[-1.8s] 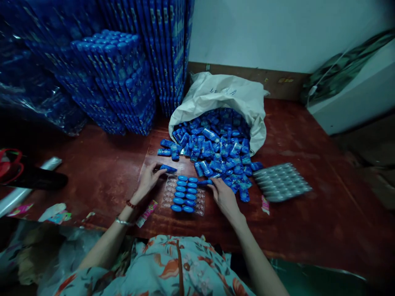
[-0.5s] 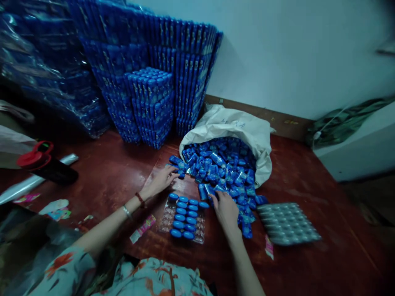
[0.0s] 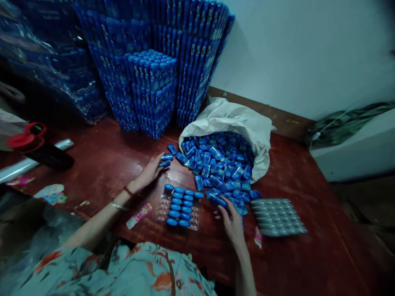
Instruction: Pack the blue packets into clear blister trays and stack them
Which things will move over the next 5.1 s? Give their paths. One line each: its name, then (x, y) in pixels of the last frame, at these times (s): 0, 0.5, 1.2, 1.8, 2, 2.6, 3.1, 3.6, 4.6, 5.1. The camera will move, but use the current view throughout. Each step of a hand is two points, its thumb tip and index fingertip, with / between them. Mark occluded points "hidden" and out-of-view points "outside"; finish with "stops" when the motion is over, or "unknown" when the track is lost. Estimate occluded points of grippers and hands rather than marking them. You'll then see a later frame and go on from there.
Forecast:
blue packet: (165, 162) (159, 193) (164, 191) (167, 190) stops
blue packet: (218, 200) (199, 202) (198, 203) (195, 207) (197, 203) stops
blue packet: hidden (166, 157) (166, 157) (166, 157) (167, 157) (158, 166) (159, 195) (162, 194) (168, 193) (168, 193)
blue packet: hidden (199, 183) (199, 183) (199, 183) (198, 182) (214, 217) (193, 213) (194, 211) (197, 207) (197, 207)
blue packet: hidden hidden hidden hidden hidden (181, 158) (181, 158) (181, 158) (183, 157) (158, 171)
blue packet: hidden hidden hidden hidden hidden hidden hidden (214, 195) (217, 196) (190, 219)
left hand: (164, 166)/(166, 154) (158, 194)/(160, 184) (164, 196)/(169, 199) (166, 198)/(172, 196) (167, 163)/(168, 160) (162, 168)/(164, 165) (154, 198)/(160, 193) (160, 203)/(169, 199) (186, 161)/(182, 153) (154, 170)/(159, 166)
right hand: (220, 204)/(219, 197) (201, 208)/(198, 201) (206, 210)/(197, 206) (203, 198)/(200, 196) (200, 179)/(200, 176) (218, 214)/(218, 209) (202, 219)/(192, 211) (193, 215)/(188, 209) (220, 197)/(223, 189) (202, 229)/(192, 217)

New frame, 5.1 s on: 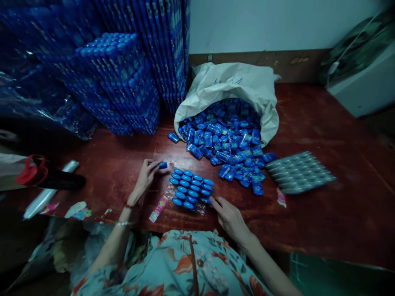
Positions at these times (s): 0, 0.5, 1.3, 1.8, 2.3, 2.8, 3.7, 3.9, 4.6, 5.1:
blue packet: (162, 165) (164, 191) hidden hidden (170, 196) (171, 194) stops
blue packet: hidden hidden hidden hidden hidden hidden (193, 148) (192, 161) (161, 204) (164, 200)
blue packet: hidden hidden hidden hidden hidden (223, 170) (228, 171) (229, 204) (206, 203) (205, 203)
left hand: (157, 166)/(161, 160) (162, 190)/(167, 183) (168, 196)/(174, 194) (167, 200)/(175, 197) (165, 198)/(174, 193) (172, 199)/(180, 193) (198, 156)/(194, 149) (193, 165)/(190, 161) (159, 206)/(159, 201) (169, 206)/(176, 207)
right hand: (220, 207)/(207, 199) (209, 199)/(202, 199) (207, 200)/(201, 198) (214, 198)/(205, 197) (216, 199)/(208, 195) (212, 200)/(203, 194) (234, 171)/(234, 169) (233, 203)/(234, 199) (208, 207)/(205, 209) (211, 206)/(203, 201)

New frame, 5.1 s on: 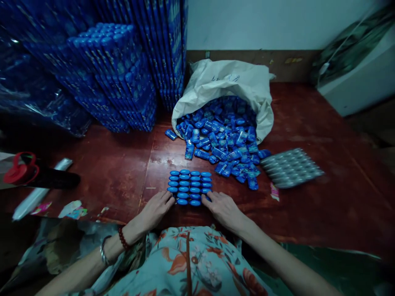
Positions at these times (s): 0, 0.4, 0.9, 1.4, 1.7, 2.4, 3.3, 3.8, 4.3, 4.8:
clear blister tray: (189, 189) (188, 188) (188, 188) (188, 188) (188, 188) (186, 189) (185, 189) (185, 188) (178, 172) (171, 154)
blue packet: (175, 173) (175, 173) (175, 173) (175, 173) (175, 173) (175, 173) (175, 173) (175, 173) (160, 161) (141, 147)
blue packet: (206, 174) (206, 174) (206, 174) (206, 174) (206, 174) (206, 174) (206, 174) (206, 174) (191, 152) (173, 126)
blue packet: (173, 178) (173, 178) (173, 178) (173, 178) (173, 178) (173, 178) (173, 178) (173, 178) (160, 167) (142, 152)
blue packet: (206, 179) (206, 179) (206, 179) (206, 179) (206, 179) (206, 179) (206, 179) (206, 179) (193, 156) (177, 130)
blue packet: (173, 184) (173, 184) (173, 184) (173, 184) (173, 184) (173, 184) (173, 184) (173, 184) (160, 172) (145, 158)
blue packet: (206, 185) (206, 185) (206, 185) (206, 185) (206, 185) (206, 185) (206, 185) (206, 185) (194, 162) (179, 134)
blue packet: (172, 190) (172, 190) (172, 190) (172, 190) (172, 190) (172, 190) (172, 190) (172, 190) (161, 178) (148, 164)
blue packet: (206, 191) (206, 191) (206, 191) (206, 191) (206, 191) (206, 191) (206, 191) (206, 191) (195, 168) (182, 140)
blue packet: (163, 197) (166, 195) (168, 192) (168, 192) (168, 192) (168, 192) (168, 192) (168, 192) (162, 183) (154, 170)
blue packet: (204, 199) (203, 199) (203, 199) (203, 199) (203, 199) (203, 199) (203, 199) (203, 199) (195, 175) (186, 146)
blue packet: (189, 151) (189, 151) (189, 151) (186, 151) (155, 166) (160, 198) (164, 200) (167, 200) (162, 189) (156, 176)
blue packet: hidden (223, 169) (217, 171) (228, 192) (226, 202) (203, 210) (201, 205) (202, 203) (198, 181) (194, 153)
left hand: (168, 203)/(175, 204) (166, 199)/(176, 192) (183, 152)/(185, 151) (189, 152)/(191, 149) (157, 164)/(155, 161) (158, 204)/(170, 197) (161, 209)/(174, 205) (163, 200)/(165, 187) unknown
right hand: (209, 202)/(202, 197) (220, 192)/(216, 182) (212, 173)/(219, 168) (223, 189)/(223, 184) (225, 208)/(222, 197) (209, 215)/(205, 209) (201, 207)/(208, 207) (210, 200)/(213, 188) unknown

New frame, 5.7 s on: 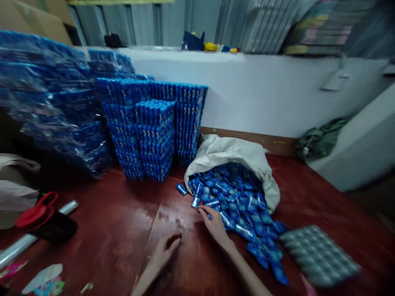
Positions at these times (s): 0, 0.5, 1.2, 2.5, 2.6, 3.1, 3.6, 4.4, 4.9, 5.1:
clear blister tray: hidden hidden (323, 251) (319, 246) (325, 246) (205, 268) (201, 271) (195, 271) stops
blue packet: (249, 281) (249, 281) (249, 281) (249, 281) (249, 281) (249, 281) (249, 281) (258, 271) (251, 271) (221, 267)
blue packet: (181, 189) (188, 198) (201, 217) (201, 218) (202, 217) (202, 217) (202, 217) (203, 222) (200, 220) (193, 222)
left hand: (179, 233)/(181, 229) (193, 197)/(189, 190) (206, 227)/(201, 213) (208, 229)/(203, 213) (208, 229)/(203, 213) (167, 221)/(166, 209) (204, 287)/(210, 265) (201, 215)/(200, 209) (200, 224)/(200, 214) (192, 228)/(193, 215)
right hand: (200, 207)/(196, 206) (237, 180)/(239, 177) (298, 245)/(296, 243) (313, 251)/(303, 243) (344, 255)/(332, 244) outside (251, 293)/(256, 273) (260, 276)/(263, 267) (255, 275)/(253, 265) (229, 268)/(224, 259)

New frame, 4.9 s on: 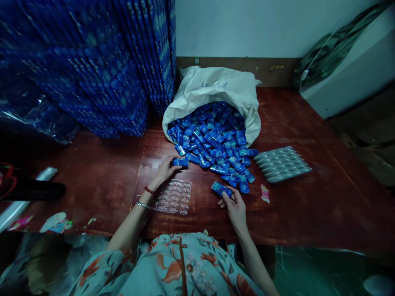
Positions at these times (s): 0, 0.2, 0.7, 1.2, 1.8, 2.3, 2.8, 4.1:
clear blister tray: (172, 197) (172, 197) (172, 197) (172, 197) (172, 197) (175, 202) (175, 199) (180, 203)
blue packet: (221, 190) (196, 192) (183, 187) (183, 187) (176, 185) hidden hidden (187, 186)
blue packet: (180, 163) (174, 165) (170, 166) (159, 186) (166, 187) hidden hidden (177, 184)
blue packet: hidden hidden hidden hidden hidden hidden (191, 158) (186, 189)
left hand: (180, 166)/(180, 158) (173, 170)/(174, 160) (169, 166)/(166, 158) (153, 189)/(159, 185) (159, 190)/(166, 188) (167, 189)/(175, 186) (173, 183)/(178, 175) (166, 191)/(170, 186)
right hand: (222, 192)/(224, 186) (201, 192)/(199, 187) (186, 191)/(186, 185) (188, 189)/(186, 187) (180, 187)/(180, 186) (183, 186)/(179, 183) (182, 181)/(181, 177) (198, 194)/(187, 187)

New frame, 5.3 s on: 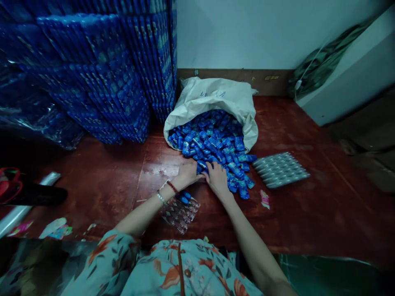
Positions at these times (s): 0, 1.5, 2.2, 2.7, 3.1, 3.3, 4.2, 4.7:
clear blister tray: (180, 210) (182, 206) (185, 209) (184, 207) (184, 207) (184, 207) (184, 205) (184, 200)
blue packet: (197, 169) (176, 202) (178, 200) stops
blue packet: (204, 166) (187, 201) (188, 203) stops
blue packet: hidden hidden hidden (221, 168) (187, 164) (160, 181) (177, 207) hidden
blue packet: hidden hidden (222, 181) (222, 181) (212, 209) (192, 210) hidden hidden
left hand: (201, 173)/(195, 165) (174, 208)/(181, 203) (179, 198)/(184, 195) (210, 172)/(216, 174) (185, 167)/(191, 163) (158, 185)/(160, 178) (169, 212)/(179, 204) (169, 206)/(177, 199)
right hand: (206, 171)/(207, 163) (196, 206)/(190, 204) (201, 202)/(198, 193) (219, 181)/(224, 177) (214, 210)/(213, 204) (201, 217)/(193, 208) (193, 214)/(188, 212) (193, 210)/(183, 198)

